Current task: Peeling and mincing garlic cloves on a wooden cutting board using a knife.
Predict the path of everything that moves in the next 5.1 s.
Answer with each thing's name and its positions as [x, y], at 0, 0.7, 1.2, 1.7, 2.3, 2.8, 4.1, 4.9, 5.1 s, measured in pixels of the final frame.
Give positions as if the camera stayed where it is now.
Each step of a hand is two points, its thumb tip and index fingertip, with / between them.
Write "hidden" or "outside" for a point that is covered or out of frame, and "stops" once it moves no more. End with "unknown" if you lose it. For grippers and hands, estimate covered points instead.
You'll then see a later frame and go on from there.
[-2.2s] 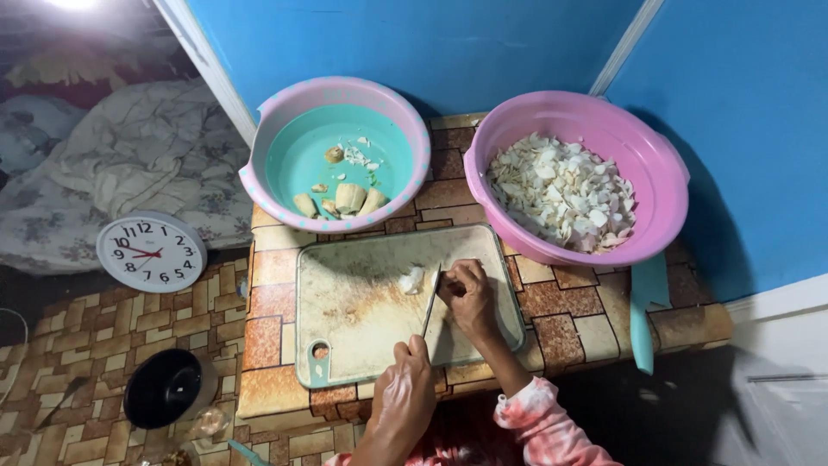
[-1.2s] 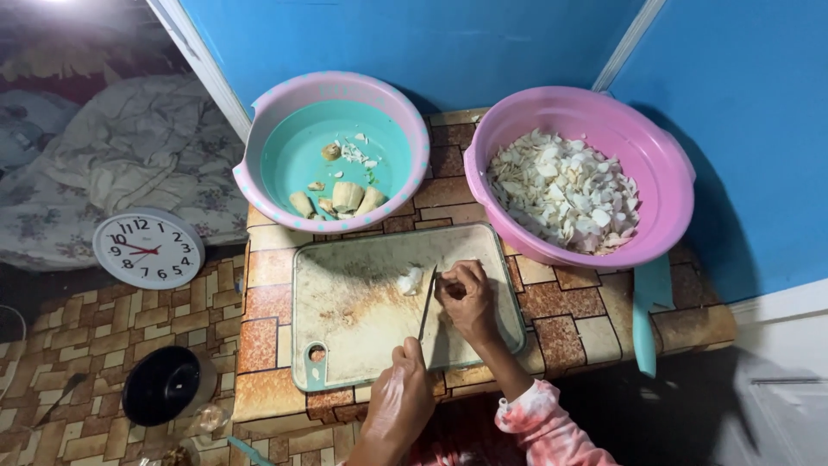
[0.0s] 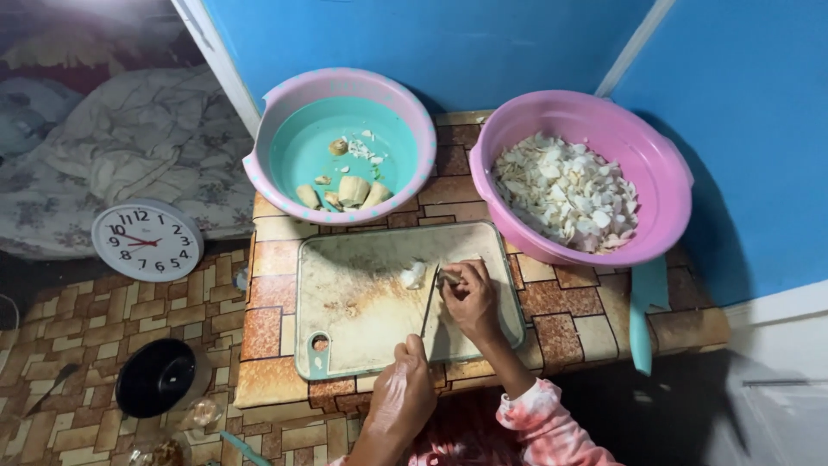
kitchen knife: [428, 309] [431, 291] [421, 298] [424, 305] [431, 290] [420, 298] [433, 278] [434, 290] [435, 279]
left hand: [410, 373]/[420, 361] [415, 347]/[423, 335] [403, 363]/[413, 343] [409, 371]/[418, 353] [420, 356]/[419, 332] [404, 365]/[412, 345] [417, 337]/[425, 322] [417, 348]/[423, 337] [418, 340]/[420, 314]

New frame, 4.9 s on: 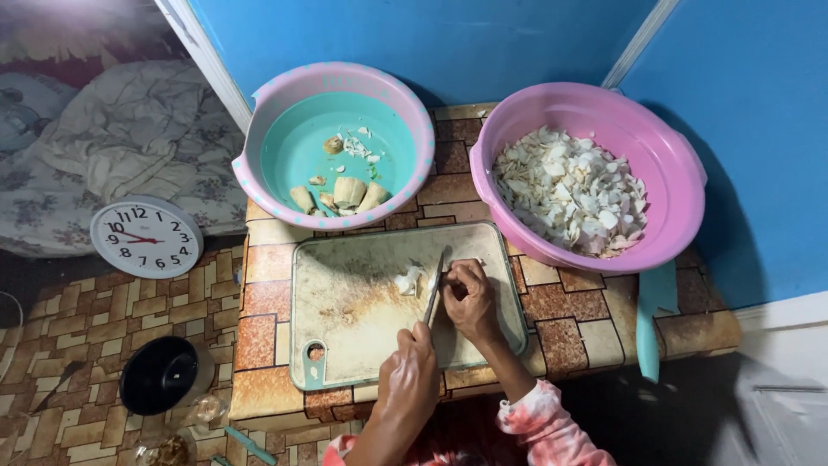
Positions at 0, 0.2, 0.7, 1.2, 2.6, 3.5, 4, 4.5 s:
kitchen knife: [433, 296] [434, 285] [428, 309] [429, 312] [431, 305] [431, 310] [436, 287] [416, 304]
left hand: [417, 357]/[423, 346] [417, 348]/[419, 321] [408, 371]/[419, 365] [415, 369]/[419, 366] [407, 368]/[420, 359] [409, 378]/[425, 366] [422, 349]/[425, 331] [400, 370]/[404, 320]
right hand: [449, 284]/[449, 284] [445, 280]/[448, 284] [446, 282]/[449, 284] [446, 280]/[449, 283] [446, 282]/[451, 285] [444, 283]/[451, 284] [444, 282]/[448, 280] [449, 312]/[447, 302]

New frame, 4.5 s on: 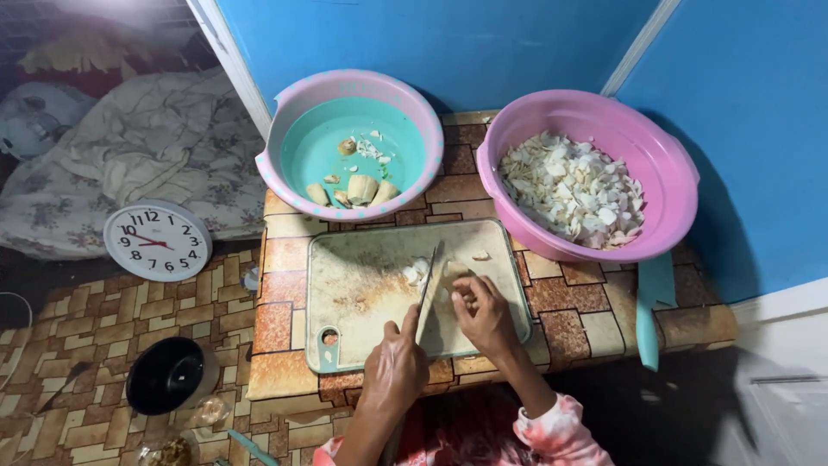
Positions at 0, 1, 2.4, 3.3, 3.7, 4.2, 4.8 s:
kitchen knife: [426, 287] [412, 314] [425, 304] [442, 278] [436, 301] [441, 285] [435, 294]
left hand: [410, 350]/[414, 302] [385, 385]/[388, 334] [428, 357]/[419, 343] [425, 335]/[432, 312] [420, 360]/[429, 347] [426, 346]/[431, 327] [420, 349]/[428, 338]
right hand: [456, 295]/[455, 287] [445, 264]/[413, 271] [446, 273]/[451, 269] stops

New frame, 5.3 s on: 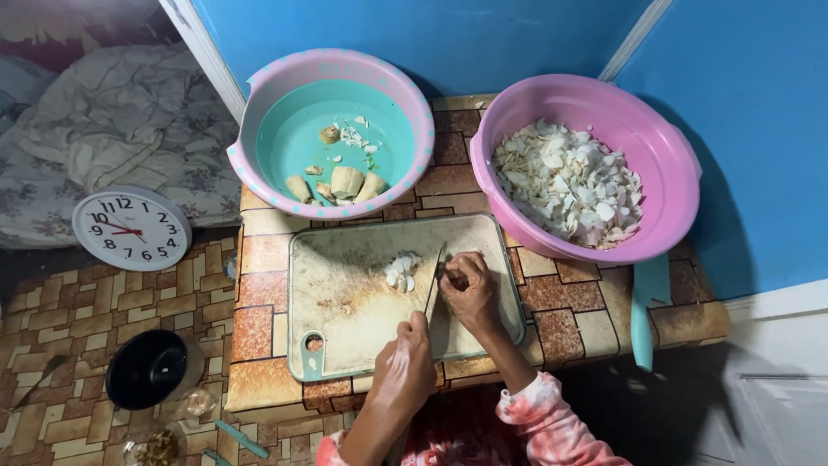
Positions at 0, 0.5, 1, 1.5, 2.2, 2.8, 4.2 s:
kitchen knife: [433, 287] [430, 288] [412, 307] [422, 301] [433, 274] [411, 305] [419, 292]
pale garlic or root piece: [452, 271] [448, 276] [443, 270] [440, 266] [450, 265] [435, 266] [442, 267]
left hand: [406, 354]/[422, 339] [412, 352]/[420, 327] [403, 380]/[406, 352] [409, 371]/[417, 349] [416, 338]/[426, 318] [401, 375]/[405, 350] [406, 354]/[415, 342]

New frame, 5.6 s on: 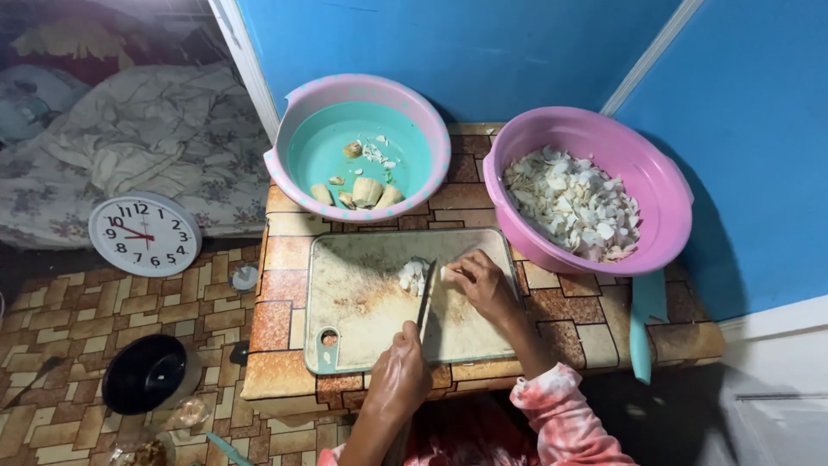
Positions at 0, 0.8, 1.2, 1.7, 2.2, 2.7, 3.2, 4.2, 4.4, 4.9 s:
kitchen knife: [424, 300] [435, 289] [434, 282] [425, 300] [425, 309] [430, 292] [422, 311] [433, 294] [435, 290] [422, 303]
left hand: [411, 368]/[417, 347] [421, 344]/[426, 334] [420, 348]/[425, 318] [411, 371]/[416, 344] [406, 373]/[419, 357] [409, 358]/[420, 340] [409, 374]/[413, 362] [412, 356]/[424, 338] [421, 352]/[425, 329] [414, 373]/[414, 346]

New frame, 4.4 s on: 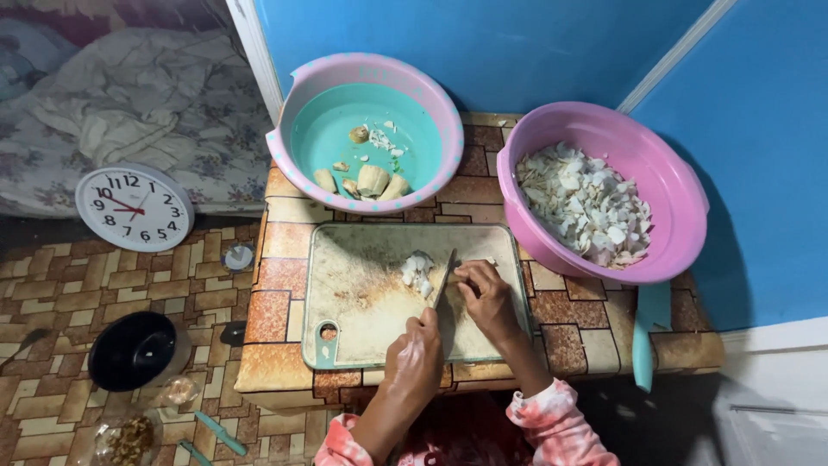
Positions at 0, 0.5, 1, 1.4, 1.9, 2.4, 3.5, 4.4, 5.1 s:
kitchen knife: [441, 287] [427, 301] [430, 305] [436, 314] [442, 293] [437, 305] [434, 318] [449, 289] [444, 308]
left hand: [424, 350]/[428, 328] [415, 373]/[417, 345] [424, 370]/[420, 352] [416, 378]/[425, 363] [420, 361]/[428, 337] [418, 370]/[426, 350] [416, 379]/[424, 363] [424, 350]/[434, 331] [432, 371]/[432, 358]

